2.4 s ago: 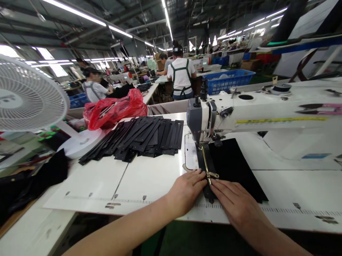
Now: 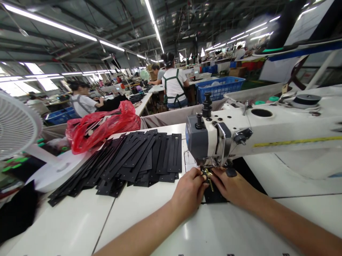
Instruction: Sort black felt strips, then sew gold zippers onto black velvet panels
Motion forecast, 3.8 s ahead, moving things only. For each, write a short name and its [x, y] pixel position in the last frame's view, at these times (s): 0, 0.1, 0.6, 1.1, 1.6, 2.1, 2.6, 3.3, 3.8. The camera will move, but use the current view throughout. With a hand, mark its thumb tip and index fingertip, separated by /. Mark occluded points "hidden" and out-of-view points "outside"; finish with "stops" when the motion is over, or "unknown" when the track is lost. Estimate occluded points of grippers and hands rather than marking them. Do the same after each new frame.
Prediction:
black velvet panel with gold zipper: [231, 179] [231, 180] [230, 178] [234, 174] [231, 169] [232, 175] [231, 170] stops
left hand: [206, 185]/[208, 184] [206, 184]/[208, 184] [206, 183]/[207, 183] [207, 183]/[206, 182] [209, 186]/[202, 180] [207, 190]/[209, 187] [204, 181]/[207, 181] [204, 180]/[208, 179] [204, 177]/[206, 178]
right hand: [213, 174]/[208, 171] [212, 174]/[207, 170] [214, 171]/[208, 168] [215, 166]/[215, 166] [214, 173]/[218, 182] [222, 193]/[211, 185] [218, 183]/[209, 176] [218, 178]/[207, 174] [217, 176]/[208, 173]

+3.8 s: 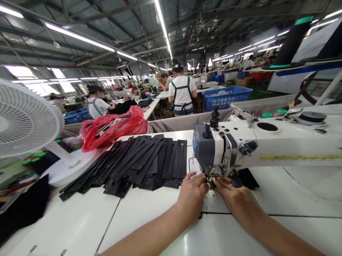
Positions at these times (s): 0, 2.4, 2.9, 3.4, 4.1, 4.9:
black velvet panel with gold zipper: [235, 178] [255, 202] [265, 214] [254, 212] [250, 202] [246, 199]
left hand: [209, 185]/[210, 186] outside/[277, 234] [263, 252]/[275, 233] [207, 200]/[212, 193] [208, 192]/[211, 188] [208, 191]/[211, 187]

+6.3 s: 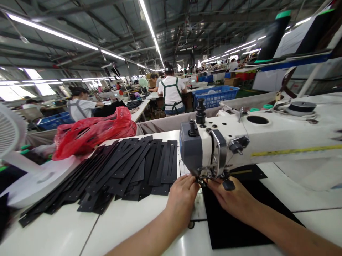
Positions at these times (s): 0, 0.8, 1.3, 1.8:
black velvet panel with gold zipper: [243, 193] [261, 218] outside outside
left hand: [197, 186]/[200, 188] [200, 216]/[204, 205] outside/[222, 227] outside
right hand: [212, 184]/[204, 187] [221, 217]/[213, 188] outside outside

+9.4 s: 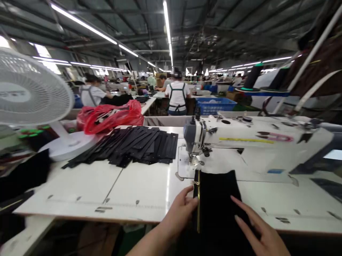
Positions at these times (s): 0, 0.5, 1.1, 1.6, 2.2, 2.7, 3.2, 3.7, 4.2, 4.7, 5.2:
black velvet panel with gold zipper: [218, 210] [212, 202] [218, 189] [212, 195] [214, 192] [216, 189] [218, 187] [215, 186] [216, 190] stops
black slotted felt strip: [172, 146] [172, 146] [172, 146] [172, 146] [172, 146] [172, 146] [172, 146] [172, 143] [176, 160] [181, 197] [178, 207]
left hand: [202, 193]/[199, 186] [181, 188]/[188, 182] [203, 188]/[205, 191] [189, 194]/[190, 181] [205, 212]/[198, 172] [207, 211]/[197, 170] [207, 212]/[197, 171] [178, 160]/[177, 152] [170, 179]/[179, 172] [167, 227]/[185, 191] [172, 218]/[179, 205]
right hand: [239, 217]/[233, 197] [230, 197]/[231, 181] [224, 204]/[221, 204] [225, 177]/[228, 172] [226, 174]/[227, 167] [227, 184]/[226, 172] [208, 200]/[208, 212] [198, 186]/[196, 168] [201, 183]/[196, 169] stops

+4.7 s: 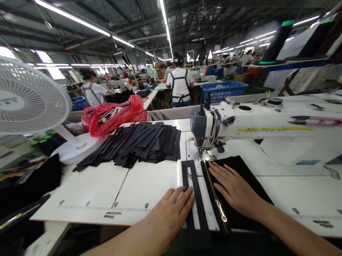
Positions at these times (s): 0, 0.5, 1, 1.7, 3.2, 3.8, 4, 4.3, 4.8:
black velvet panel with gold zipper: [235, 192] [235, 191] [236, 194] [234, 185] [235, 197] [234, 186] [233, 182] [229, 175] [228, 173]
black slotted felt strip: [193, 199] [192, 207] [217, 196] [215, 186] [213, 192] [212, 188] [211, 184] [210, 176] [208, 174]
left hand: [181, 234]/[198, 194] [186, 222]/[193, 208] [198, 185]/[208, 177] [203, 179]/[210, 173] [197, 177]/[207, 172] [204, 175]/[209, 169] [204, 171]/[208, 167] [202, 164]/[206, 160] [204, 164]/[206, 161]
right hand: [217, 183]/[208, 169] [216, 184]/[208, 168] [214, 183]/[207, 168] [215, 181]/[206, 166] [216, 183]/[209, 167] [218, 182]/[206, 169] [217, 179]/[205, 166] [217, 170]/[204, 157] [217, 174]/[204, 161]

